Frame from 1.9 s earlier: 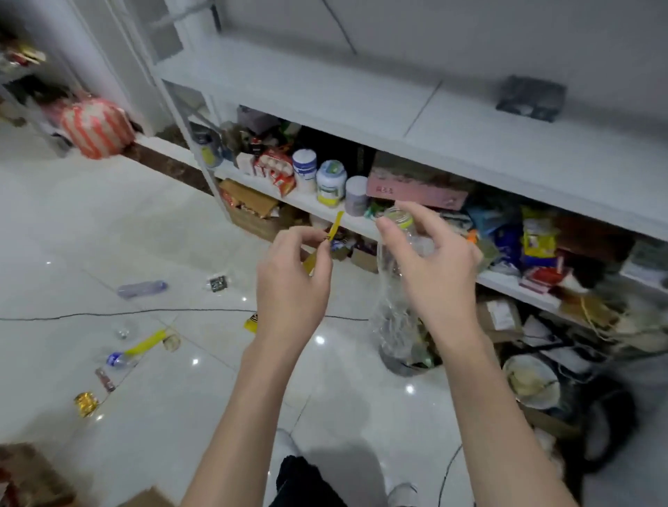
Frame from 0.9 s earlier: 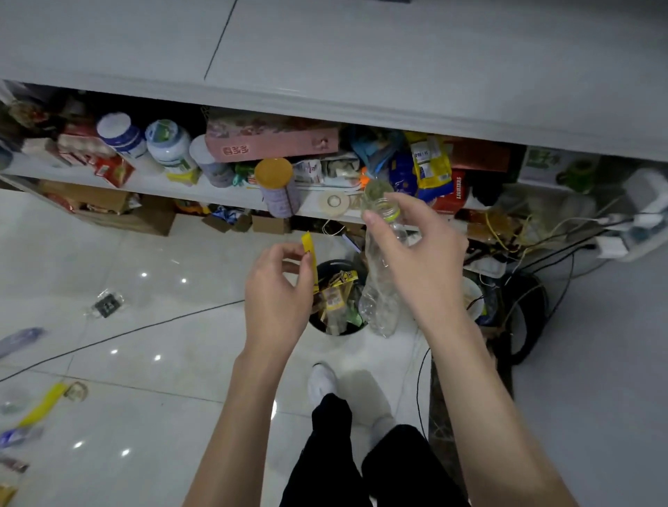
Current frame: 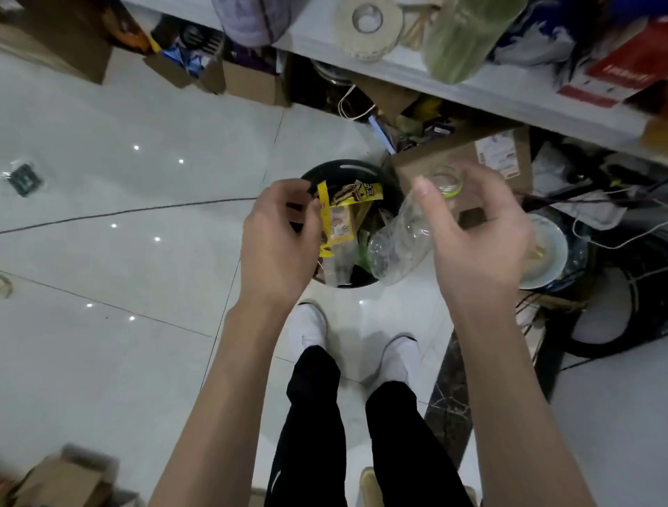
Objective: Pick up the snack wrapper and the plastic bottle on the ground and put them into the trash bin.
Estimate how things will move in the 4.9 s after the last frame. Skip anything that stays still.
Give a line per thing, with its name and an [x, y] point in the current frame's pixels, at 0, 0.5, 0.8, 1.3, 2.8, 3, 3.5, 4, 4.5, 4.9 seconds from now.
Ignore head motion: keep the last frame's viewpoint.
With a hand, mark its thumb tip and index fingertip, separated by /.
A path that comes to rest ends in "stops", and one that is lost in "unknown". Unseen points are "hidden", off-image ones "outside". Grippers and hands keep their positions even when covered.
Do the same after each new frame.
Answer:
narrow yellow wrapper strip: [325, 212] [319, 194] [319, 194] [319, 194] hidden hidden hidden hidden hidden hidden
clear bottle with yellow-green neck ring: [409, 232] [349, 191] [349, 191] [349, 191] hidden hidden hidden hidden hidden hidden
left hand: [313, 200]/[310, 189] [292, 201]/[294, 193] [284, 194]/[287, 184] unknown
right hand: [424, 179]/[449, 162] [373, 200]/[401, 180] [380, 195]/[409, 165] unknown

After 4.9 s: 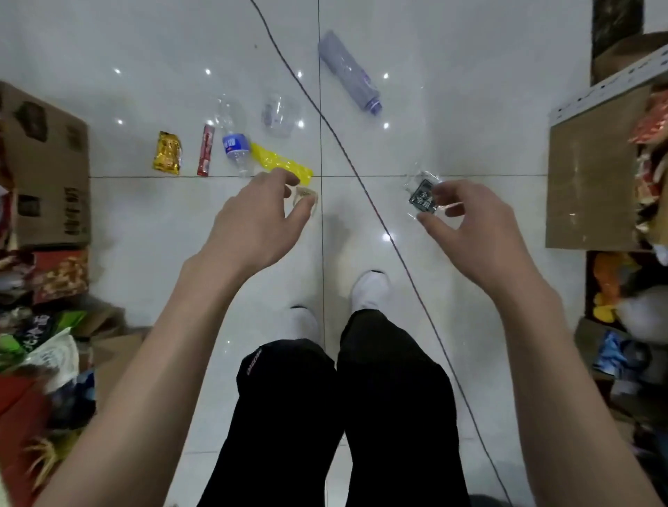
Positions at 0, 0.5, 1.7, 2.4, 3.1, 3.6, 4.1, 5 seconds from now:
small beige snack wrapper: [305, 199] [306, 200] [383, 179] [376, 153] hidden hidden hidden hidden
left hand: [312, 194]/[297, 179] [312, 213]/[297, 198] [389, 187]/[383, 166] [386, 162]/[378, 141] unknown
right hand: [421, 215]/[432, 191] [382, 221]/[389, 208] [404, 195]/[431, 170] [407, 176]/[438, 159] unknown

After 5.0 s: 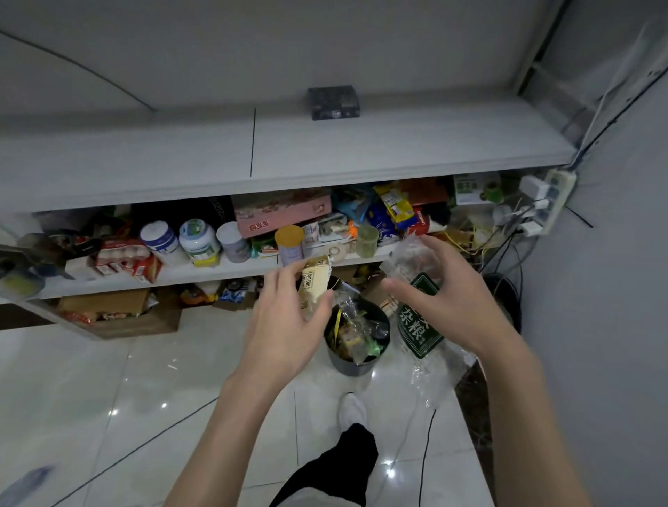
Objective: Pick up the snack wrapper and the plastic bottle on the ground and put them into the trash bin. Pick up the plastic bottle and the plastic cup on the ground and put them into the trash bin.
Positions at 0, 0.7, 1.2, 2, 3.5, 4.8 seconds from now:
small beige snack wrapper: [314, 283] [336, 260] [341, 307] [340, 330] [340, 330] hidden
clear wrapper with dark green label: [422, 317] [407, 252] [380, 303] [368, 333] [438, 383] hidden
left hand: [329, 288]/[304, 256] [346, 251]/[329, 239] [350, 301]/[335, 294] [346, 330]/[337, 325] [276, 458]/[238, 454] outside
right hand: [386, 282]/[419, 230] [383, 221]/[406, 199] [362, 285]/[374, 268] [360, 316]/[371, 303] [313, 375]/[288, 340] outside

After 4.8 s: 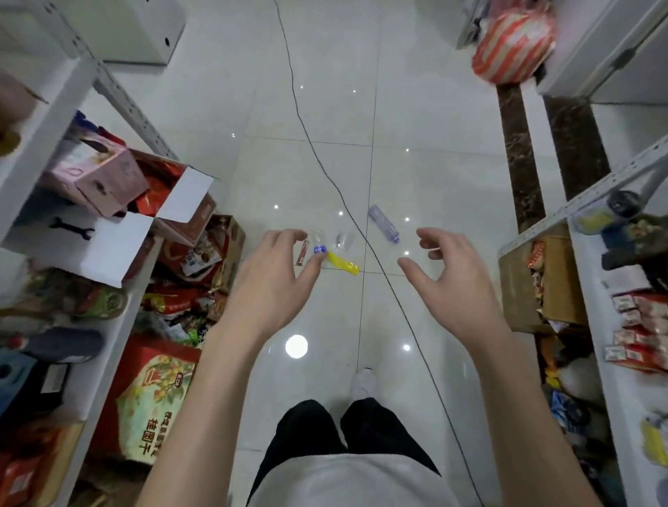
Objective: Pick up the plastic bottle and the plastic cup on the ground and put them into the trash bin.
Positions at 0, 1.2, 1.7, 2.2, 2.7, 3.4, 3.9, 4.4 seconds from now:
clear bottle with blue label: [319, 247] [319, 247] [319, 247] [321, 244] [317, 234] [296, 72] outside outside
clear plastic cup: [343, 240] [343, 240] [343, 240] [345, 236] [346, 229] [359, 69] outside outside
left hand: [321, 249]/[305, 231] [312, 203]/[307, 200] [320, 242]/[313, 234] [327, 245]/[316, 233] [322, 234]/[311, 222] [310, 69]/[284, 39] outside outside
right hand: [403, 260]/[416, 231] [341, 201]/[349, 190] [341, 238]/[347, 230] [337, 236]/[350, 229] [335, 228]/[350, 219] [341, 58]/[375, 43] outside outside

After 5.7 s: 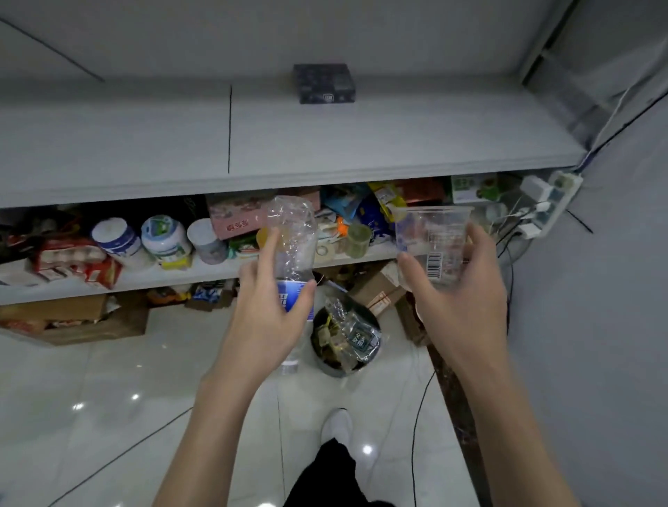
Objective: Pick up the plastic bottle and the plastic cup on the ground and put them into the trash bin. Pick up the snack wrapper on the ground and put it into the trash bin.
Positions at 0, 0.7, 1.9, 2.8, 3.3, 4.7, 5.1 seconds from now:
clear bottle with blue label: [291, 277] [346, 304] [330, 336] [341, 355] [341, 355] hidden hidden
clear plastic cup: [432, 246] [403, 296] [346, 332] [346, 332] hidden hidden hidden
left hand: [315, 281]/[278, 224] [356, 305]/[329, 281] [333, 336]/[321, 333] [373, 302]/[338, 291] outside unknown
right hand: [405, 253]/[471, 218] [393, 295]/[411, 276] [350, 333]/[364, 319] [411, 292]/[400, 267] [406, 457]/[370, 412] outside outside

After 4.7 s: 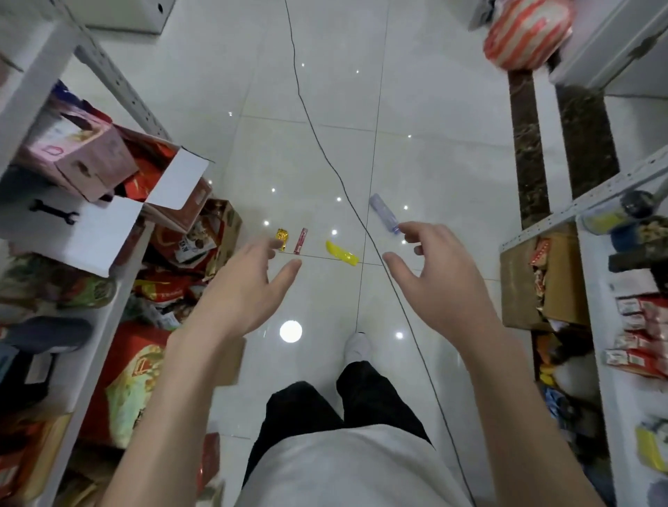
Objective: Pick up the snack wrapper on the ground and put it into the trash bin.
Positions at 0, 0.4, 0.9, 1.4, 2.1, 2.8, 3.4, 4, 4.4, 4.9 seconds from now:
red stick wrapper: [301, 240] [301, 240] [301, 240] [301, 240] [306, 242] [311, 226] [337, 128] outside [450, 189] hidden
wide yellow snack wrapper: [341, 253] [341, 253] [341, 253] [341, 253] [342, 255] [343, 237] [395, 145] outside outside hidden
left hand: [298, 257]/[282, 238] [310, 185]/[296, 180] [310, 219]/[302, 217] [306, 244]/[298, 241] [307, 248]/[304, 244] [313, 233]/[311, 228] [339, 138]/[338, 127] outside [436, 277]/[464, 218] unknown
right hand: [388, 255]/[398, 232] [363, 185]/[372, 172] [338, 228]/[344, 222] [335, 250]/[339, 245] [325, 254]/[333, 244] [339, 233]/[340, 235] [391, 137]/[396, 128] outside unknown

